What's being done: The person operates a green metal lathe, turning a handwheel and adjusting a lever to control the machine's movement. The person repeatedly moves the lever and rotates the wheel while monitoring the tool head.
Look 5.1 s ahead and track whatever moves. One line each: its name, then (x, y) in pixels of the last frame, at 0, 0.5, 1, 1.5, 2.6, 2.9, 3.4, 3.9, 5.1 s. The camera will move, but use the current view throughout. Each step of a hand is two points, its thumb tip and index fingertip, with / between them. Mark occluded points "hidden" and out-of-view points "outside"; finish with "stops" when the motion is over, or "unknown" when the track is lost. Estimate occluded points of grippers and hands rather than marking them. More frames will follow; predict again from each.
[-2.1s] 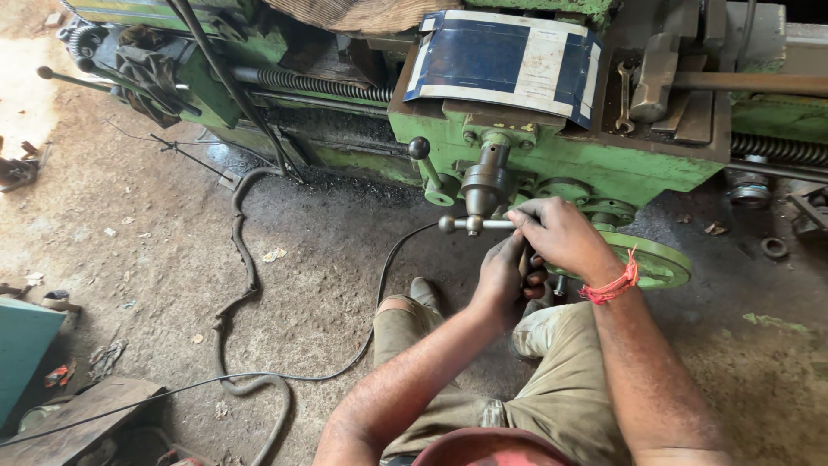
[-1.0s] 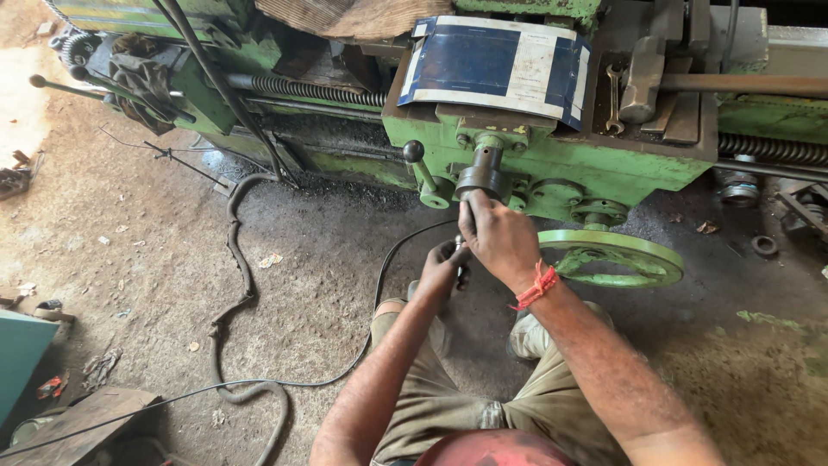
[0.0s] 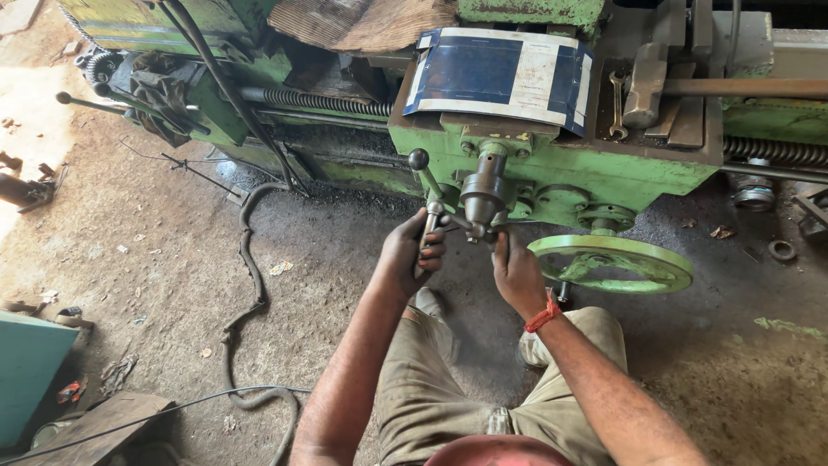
left hand: (421, 208)/(445, 219) (482, 211)/(506, 221) (522, 233)/(529, 247) (531, 254)/(532, 258) (454, 241)/(462, 247) (441, 230)/(451, 241) (414, 208)/(437, 222) (459, 206)/(482, 213) (505, 258)/(509, 259)
right hand: (499, 235)/(497, 232) (515, 214)/(502, 242) (496, 224)/(501, 223) (460, 228)/(499, 241) (480, 214)/(491, 222) (494, 218)/(500, 224) (509, 231)/(495, 233) (512, 213)/(504, 234) (446, 221)/(492, 238)

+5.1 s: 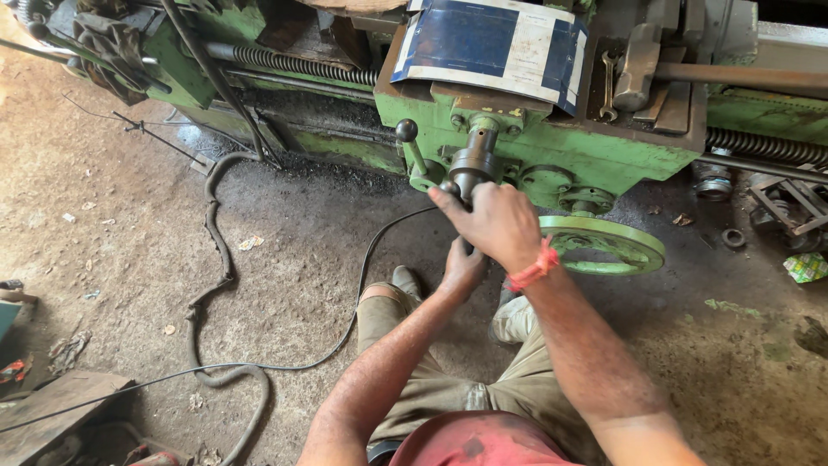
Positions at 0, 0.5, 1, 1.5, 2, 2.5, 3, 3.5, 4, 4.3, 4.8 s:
left hand: (488, 240)/(491, 241) (454, 225)/(453, 229) (413, 201)/(422, 216) (409, 189)/(432, 196) (451, 190)/(469, 196) (495, 206)/(505, 217) (510, 224)/(517, 231) (498, 238)/(496, 232) (457, 226)/(455, 228) (440, 219)/(441, 218) (401, 194)/(421, 201)
right hand: (435, 199)/(479, 218) (461, 196)/(482, 205) (486, 201)/(474, 215) (487, 210)/(472, 229) (487, 180)/(480, 210) (492, 199)/(488, 216) (487, 215)/(484, 207) (437, 202)/(486, 223) (459, 189)/(479, 208) (476, 193)/(469, 208) (492, 203)/(467, 203)

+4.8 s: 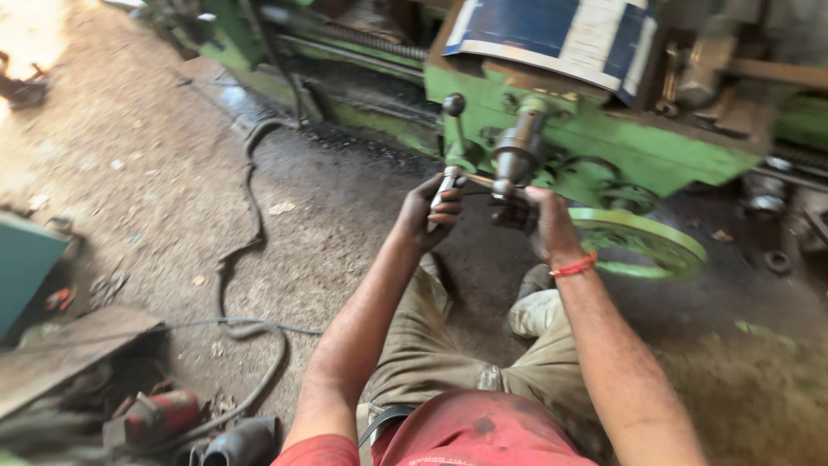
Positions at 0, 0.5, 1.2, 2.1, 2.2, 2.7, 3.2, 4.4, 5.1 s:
steel ball-ended crank handle: (497, 186) (497, 174) (508, 188) (506, 190) (507, 189) (505, 190) (506, 193) (515, 184) (506, 184)
left hand: (439, 171)/(459, 179) (473, 150)/(482, 164) (547, 189)/(558, 204) (525, 221)/(528, 228) (519, 217)/(521, 222) (494, 211)/(488, 220) (465, 191)/(469, 204) (503, 169)/(521, 179) (552, 198)/(559, 217)
right hand: (533, 189)/(506, 187) (525, 185)/(503, 185) (546, 178)/(527, 186) (500, 190)/(524, 215) (499, 190)/(527, 216) (511, 172)/(514, 201) (543, 182)/(509, 193) (536, 174)/(510, 185) (555, 182)/(544, 200)

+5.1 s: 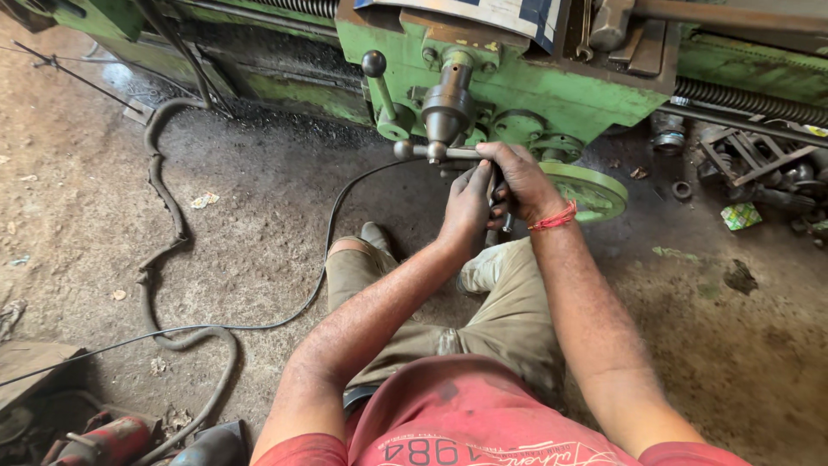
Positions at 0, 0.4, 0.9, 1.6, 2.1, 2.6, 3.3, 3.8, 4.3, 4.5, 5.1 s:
left hand: (485, 161)/(495, 180) (479, 175)/(487, 193) (465, 185)/(470, 191) (414, 171)/(414, 183) (385, 146)/(400, 157) (422, 129)/(439, 142) (493, 157)/(504, 170) (488, 190)/(492, 202) (469, 195)/(470, 200) (459, 191)/(461, 197) (422, 177)/(421, 193)
right hand: (486, 144)/(478, 164) (468, 157)/(460, 162) (420, 131)/(452, 128) (464, 131)/(464, 143) (482, 150)/(476, 161) (462, 160)/(454, 177) (482, 143)/(482, 159) (462, 164)/(469, 166) (420, 140)/(457, 145) (428, 135)/(448, 142) (465, 137)/(469, 153)

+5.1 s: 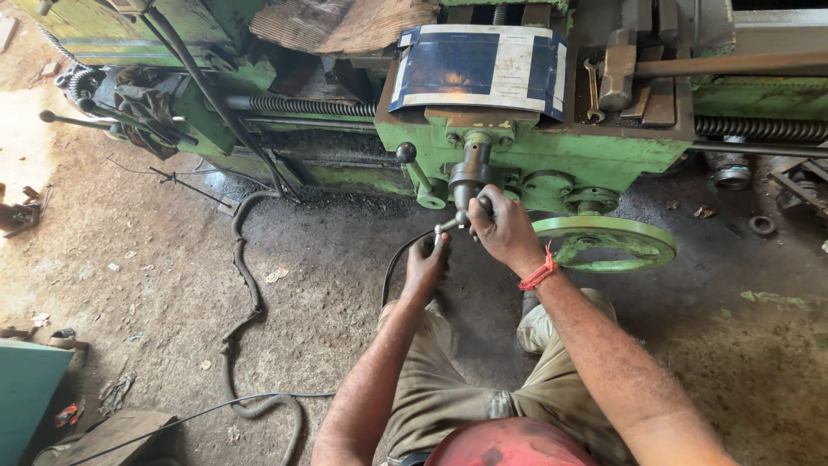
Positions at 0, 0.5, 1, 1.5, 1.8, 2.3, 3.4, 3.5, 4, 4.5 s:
left hand: (445, 235)/(447, 248) (419, 216)/(429, 228) (423, 200)/(447, 203) (465, 203)/(489, 205) (497, 209)/(517, 215) (514, 233)/(523, 251) (443, 229)/(444, 242) (439, 227)/(441, 240) (411, 204)/(426, 216) (427, 199)/(448, 203)
right hand: (469, 200)/(477, 212) (491, 206)/(488, 215) (487, 211)/(474, 230) (486, 217)/(478, 228) (519, 187)/(504, 208) (489, 197)/(495, 209) (476, 192)/(488, 201) (481, 193)/(491, 204) (503, 211)/(497, 222) (491, 218)/(482, 238)

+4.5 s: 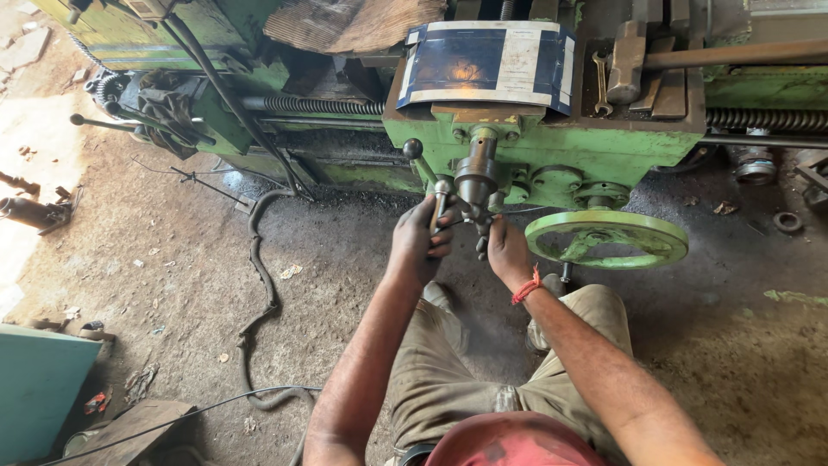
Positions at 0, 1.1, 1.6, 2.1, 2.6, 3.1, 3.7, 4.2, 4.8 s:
left hand: (428, 196)/(449, 200) (519, 238)/(523, 249) (486, 237)/(490, 249) (450, 234)/(450, 244) (404, 215)/(422, 220) (430, 196)/(450, 199) (491, 202)/(515, 207) (517, 219)/(526, 231) (500, 232)/(502, 245)
right hand: (494, 215)/(486, 236) (472, 201)/(483, 204) (525, 217)/(546, 210) (550, 223)/(555, 214) (547, 224)/(550, 216) (544, 226)/(547, 217) (539, 228)/(545, 215) (539, 227)/(543, 212) (540, 230)/(545, 220)

